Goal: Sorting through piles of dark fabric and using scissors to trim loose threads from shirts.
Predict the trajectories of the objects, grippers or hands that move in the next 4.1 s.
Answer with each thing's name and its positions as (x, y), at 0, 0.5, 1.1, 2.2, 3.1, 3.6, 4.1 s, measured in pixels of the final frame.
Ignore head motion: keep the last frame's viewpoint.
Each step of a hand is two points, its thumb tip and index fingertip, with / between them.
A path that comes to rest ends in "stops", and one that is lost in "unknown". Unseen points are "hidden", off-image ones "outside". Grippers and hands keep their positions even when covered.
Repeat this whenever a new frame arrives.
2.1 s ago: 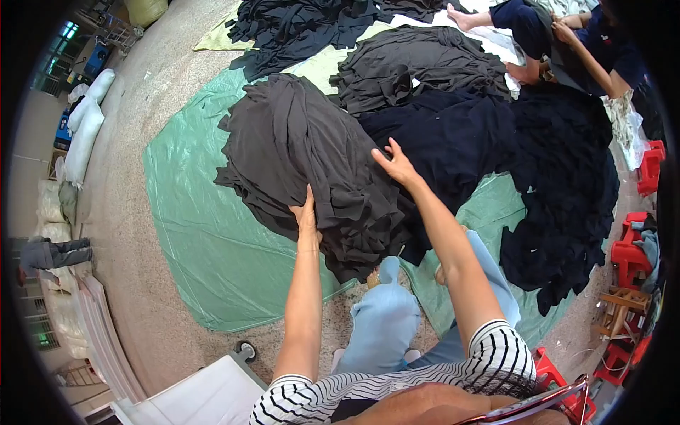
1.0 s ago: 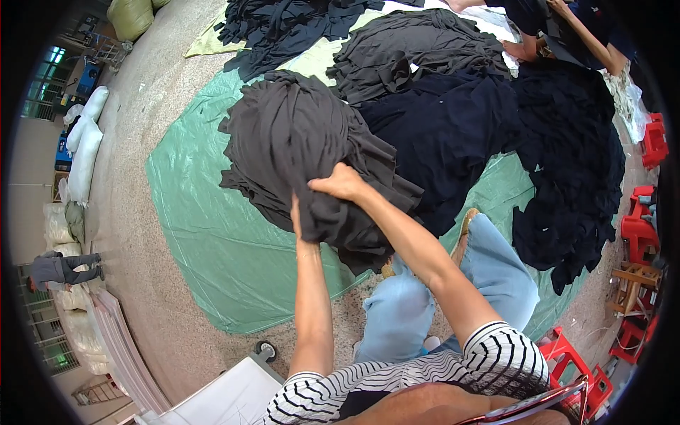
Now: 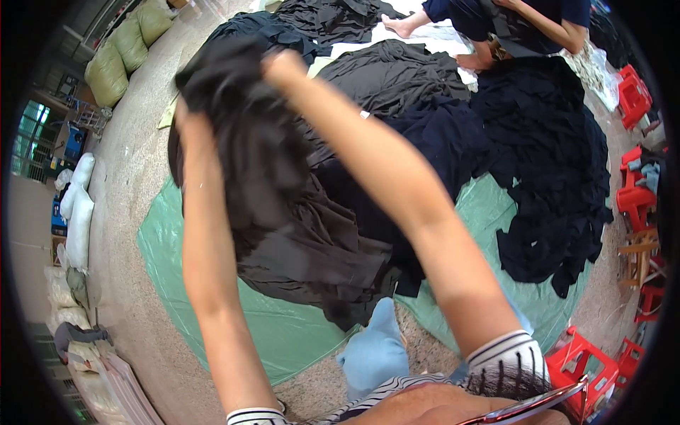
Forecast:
bundle of dark grey shirts: (242, 127) (353, 101) (353, 101) (353, 101) (353, 101) (353, 101) hidden
bundle of dark grey shirts: (313, 250) (313, 250) (276, 232) (273, 252) (286, 266) (240, 254) (369, 83)
left hand: (197, 88)/(206, 78) (339, 187)/(325, 168) (311, 264)/(292, 265) (258, 299)/(273, 285) (301, 326)/(310, 313) (205, 242)/(210, 218) (384, 78)/(359, 60)
right hand: (252, 74)/(255, 77) (463, 151)/(472, 141) (314, 246)/(332, 212) (273, 299)/(293, 266) (317, 318)/(324, 297) (211, 220)/(228, 219) (447, 72)/(450, 71)

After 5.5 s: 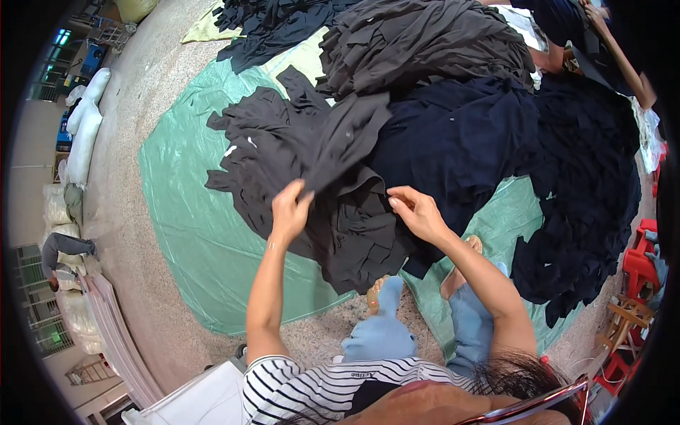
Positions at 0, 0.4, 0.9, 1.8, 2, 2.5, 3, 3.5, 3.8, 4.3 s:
dark grey shirt: (335, 143) (335, 230) (228, 213) hidden hidden hidden hidden hidden hidden hidden
bundle of dark grey shirts: (282, 170) (282, 170) (282, 170) (290, 181) (294, 180) (283, 178) (289, 175) (297, 178) (294, 188) (292, 227)
left hand: (313, 189)/(307, 180) (348, 333)/(347, 324) (259, 200)/(233, 204) (333, 240)/(297, 241) (332, 242)/(301, 244) (296, 238)/(306, 239) (307, 233)/(313, 231) (309, 245)/(319, 246) (290, 258)/(305, 251) (254, 306)/(269, 289)
right hand: (389, 206)/(386, 194) (327, 265)/(324, 258) (119, 73)/(105, 46) (359, 191)/(359, 162) (356, 241)/(357, 241) (333, 214)/(351, 175) (326, 244)/(346, 213) (326, 256)/(351, 225) (317, 260)/(331, 234) (279, 308)/(285, 273)

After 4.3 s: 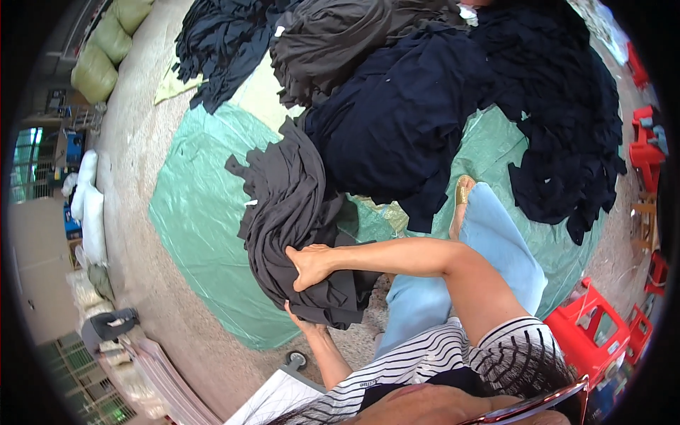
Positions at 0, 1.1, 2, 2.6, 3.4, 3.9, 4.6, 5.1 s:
bundle of dark grey shirts: (297, 223) (347, 13) (357, 18) stops
bundle of navy shirts: (398, 117) (398, 117) (398, 117) (414, 129) (430, 144) (454, 136) (484, 156) (233, 302)
left hand: (283, 301)/(293, 284) outside (355, 79)/(337, 74) (394, 106)/(373, 120) (429, 78)/(399, 66) (482, 155)/(476, 129) (451, 210)/(433, 163) (257, 261)/(247, 246)
right hand: (299, 289)/(298, 259) outside (456, 178)/(459, 171) (427, 156)/(411, 155) (498, 165)/(478, 160) (504, 152)/(481, 145) (469, 201)/(472, 179) (263, 396)/(231, 335)

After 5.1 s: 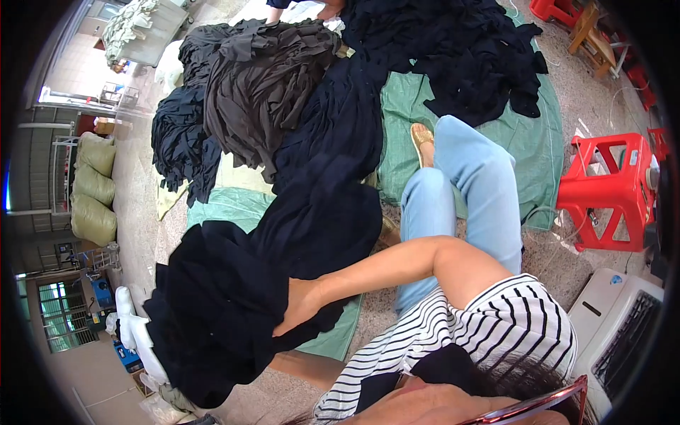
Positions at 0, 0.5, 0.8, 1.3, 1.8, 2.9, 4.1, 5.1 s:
bundle of navy shirts: (250, 287) (490, 226) (510, 243) (467, 229) (468, 237) (448, 238) (449, 231) (464, 244)
orange-handled tool with metal tip: hidden (501, 251) (501, 251) (483, 244) (547, 254) (522, 294) (556, 228) (592, 230)
left hand: (277, 279)/(261, 267) (462, 238)/(465, 181) (497, 253)/(512, 213) (430, 272)/(402, 240) (443, 261)/(421, 234) (501, 295)/(505, 257) (447, 287)/(451, 274) (436, 307)/(438, 305)
right hand: (278, 338)/(245, 296) (472, 243)/(477, 212) (503, 273)/(506, 276) (467, 259)/(474, 254) (524, 264)/(526, 269) (502, 272)/(511, 247) (535, 221)/(545, 207) (567, 222)/(577, 195)

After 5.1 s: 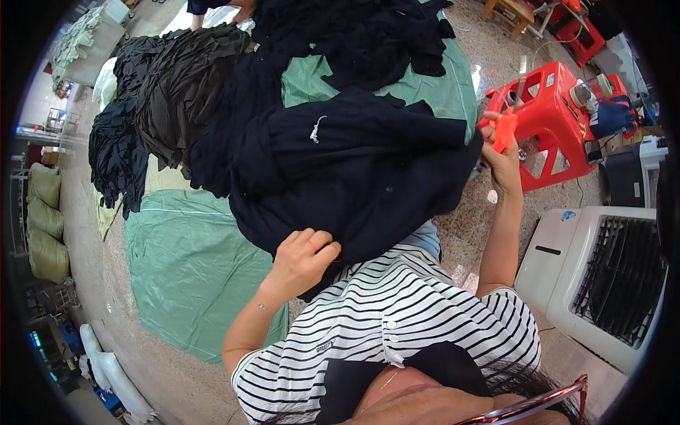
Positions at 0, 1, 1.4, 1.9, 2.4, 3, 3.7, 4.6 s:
bundle of navy shirts: (345, 175) (337, 181) (343, 188) (353, 192) (343, 188) (340, 178) (339, 190) (342, 185)
orange-handled tool with metal tip: (505, 127) (414, 123) (479, 159) (584, 214) (608, 240) (428, 81) (479, 131) (450, 232)
left hand: (333, 255)/(332, 250) (261, 154)/(256, 145) (235, 279)/(241, 265) (315, 168)/(307, 148) (272, 306)/(262, 278) (290, 119)/(288, 109) (293, 255)/(292, 226) (366, 198)/(373, 188)
right hand: (480, 143)/(485, 113) (400, 136)/(419, 100) (458, 166)/(467, 145) (547, 193)/(570, 175) (571, 222)/(598, 201) (417, 87)/(420, 84) (470, 143)/(474, 118) (437, 243)/(451, 219)

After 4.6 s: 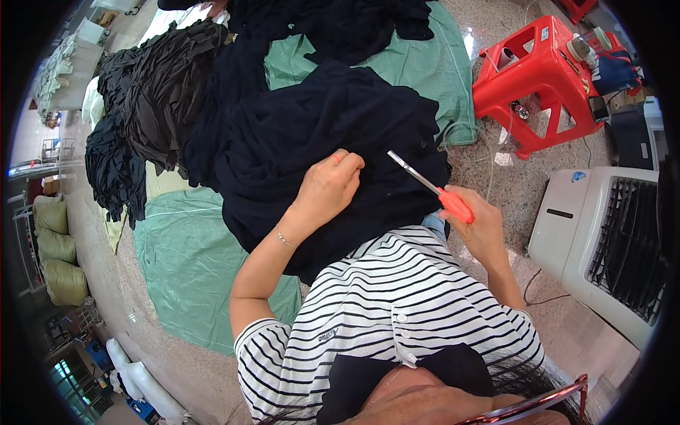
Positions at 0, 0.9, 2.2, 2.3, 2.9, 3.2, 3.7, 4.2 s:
orange-handled tool with metal tip: (450, 202) (477, 179) (406, 39) (405, 43) (375, 74) (385, 93) (369, 87) (365, 79)
left hand: (356, 174)/(362, 163) (346, 155)/(349, 137) (246, 158)/(244, 171) (244, 158)/(245, 171) (352, 98)/(344, 85) (343, 93)/(336, 92) (326, 94)/(319, 91) (321, 91)/(316, 86)
right hand: (438, 215)/(450, 188) (458, 184)/(470, 172) (407, 50)/(410, 30) (405, 54)/(408, 33) (374, 83)/(378, 64) (387, 99)/(392, 79) (373, 93)/(374, 72) (369, 85)/(372, 66)

